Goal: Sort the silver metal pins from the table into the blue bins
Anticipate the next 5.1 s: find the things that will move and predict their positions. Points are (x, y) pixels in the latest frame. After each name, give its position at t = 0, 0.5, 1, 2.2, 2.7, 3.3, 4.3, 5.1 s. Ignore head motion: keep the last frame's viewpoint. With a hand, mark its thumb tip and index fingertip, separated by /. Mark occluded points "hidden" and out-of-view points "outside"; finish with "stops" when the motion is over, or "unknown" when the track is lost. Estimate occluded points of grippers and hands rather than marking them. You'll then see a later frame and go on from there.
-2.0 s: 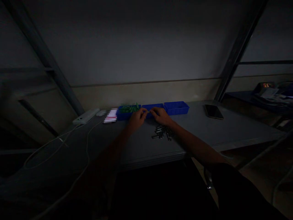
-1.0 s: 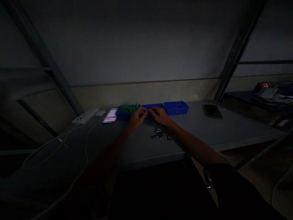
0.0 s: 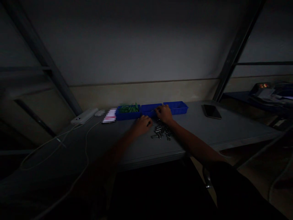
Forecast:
silver metal pin: hidden (146, 115) (147, 112) (147, 111) (147, 111) (172, 101) hidden hidden
left hand: (151, 124)/(151, 125) (144, 115)/(144, 116) (145, 114)/(146, 115) (144, 112)/(145, 113) (145, 112)/(146, 114) (155, 123)/(153, 122) (155, 121)/(154, 122) (147, 116)/(147, 118)
right hand: (155, 109)/(156, 111) (149, 115)/(149, 115) (149, 112)/(150, 116) (149, 112)/(149, 115) (148, 111)/(150, 115) (172, 101)/(172, 102) (170, 102)/(169, 104) (153, 116)/(151, 116)

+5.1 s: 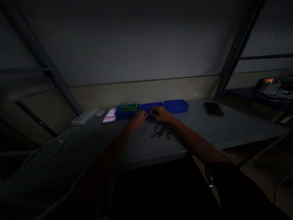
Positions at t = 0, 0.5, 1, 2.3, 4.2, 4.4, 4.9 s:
silver metal pin: (148, 116) (150, 111) (150, 111) (150, 111) (162, 101) (160, 104) (153, 108)
right hand: (153, 114)/(151, 115) (152, 110)/(153, 113) (153, 111)/(152, 112) (152, 109)/(153, 112) (163, 100)/(162, 105) (159, 104)/(158, 108) (154, 107)/(153, 108)

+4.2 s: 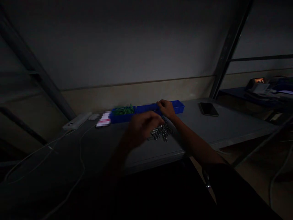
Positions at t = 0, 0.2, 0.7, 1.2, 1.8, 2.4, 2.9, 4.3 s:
silver metal pin: (157, 103) (156, 107) (148, 111) (162, 102) hidden hidden hidden hidden
silver metal pin: hidden hidden hidden hidden hidden (149, 118) (146, 115) (147, 112)
right hand: (158, 103)/(158, 107) (155, 106)/(154, 110) (149, 110)/(149, 111) (162, 101)/(162, 104) (168, 104)/(168, 105) (168, 101)/(169, 103) (147, 116)/(147, 114) (147, 110)/(149, 118)

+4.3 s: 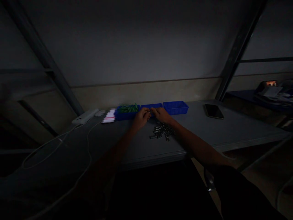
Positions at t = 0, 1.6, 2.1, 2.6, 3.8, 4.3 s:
silver metal pin: hidden hidden hidden (149, 113) (155, 110) (175, 99)
left hand: (149, 113)/(150, 112) (155, 123)/(156, 122) (154, 121)/(155, 121) (149, 114)/(149, 114) (151, 112)/(153, 113) (155, 120)/(155, 120)

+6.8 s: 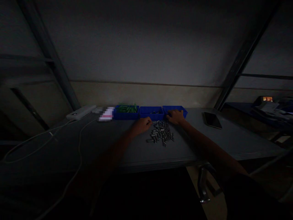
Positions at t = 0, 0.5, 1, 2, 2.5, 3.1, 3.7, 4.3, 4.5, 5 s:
silver metal pin: hidden hidden (153, 119) (157, 114) (168, 111) (168, 112) hidden hidden hidden hidden
silver metal pin: hidden hidden hidden hidden hidden (151, 128) (154, 120) (155, 118) (155, 118) (140, 109)
left hand: (152, 123)/(152, 124) (152, 123)/(152, 124) (151, 116)/(151, 121) (153, 115)/(154, 114) (156, 127)/(153, 128) (151, 130)/(152, 129) (152, 117)/(151, 123) (154, 119)/(155, 117) (156, 121)/(155, 118) (141, 110)/(142, 109)
right hand: (167, 116)/(168, 114) (169, 119)/(166, 110) (155, 121)/(156, 122) (159, 115)/(160, 119) (167, 110)/(168, 113) (166, 112)/(167, 111) (154, 123)/(154, 121) (155, 119)/(156, 123) (155, 118)/(157, 123) (158, 118)/(159, 116)

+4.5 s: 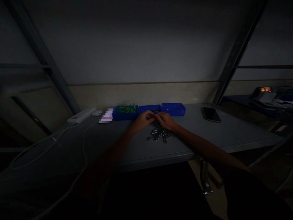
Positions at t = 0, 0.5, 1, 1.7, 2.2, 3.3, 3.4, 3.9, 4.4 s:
silver metal pin: (154, 116) (139, 108) hidden hidden hidden hidden hidden hidden hidden
silver metal pin: hidden hidden hidden (155, 126) (153, 121) (153, 115) (153, 115) (142, 110) hidden
left hand: (155, 119)/(154, 116) (140, 109)/(141, 108) (141, 111)/(144, 110) (154, 130)/(153, 129) (152, 124)/(152, 124) (152, 116)/(152, 117) (153, 117)/(153, 116) (142, 110)/(140, 110) (154, 126)/(153, 125)
right hand: (154, 116)/(156, 121) (158, 116)/(158, 114) (157, 118)/(157, 118) (157, 118)/(157, 118) (154, 123)/(154, 120) (154, 117)/(155, 119) (155, 116)/(156, 120) (154, 118)/(153, 119) (154, 119)/(154, 119)

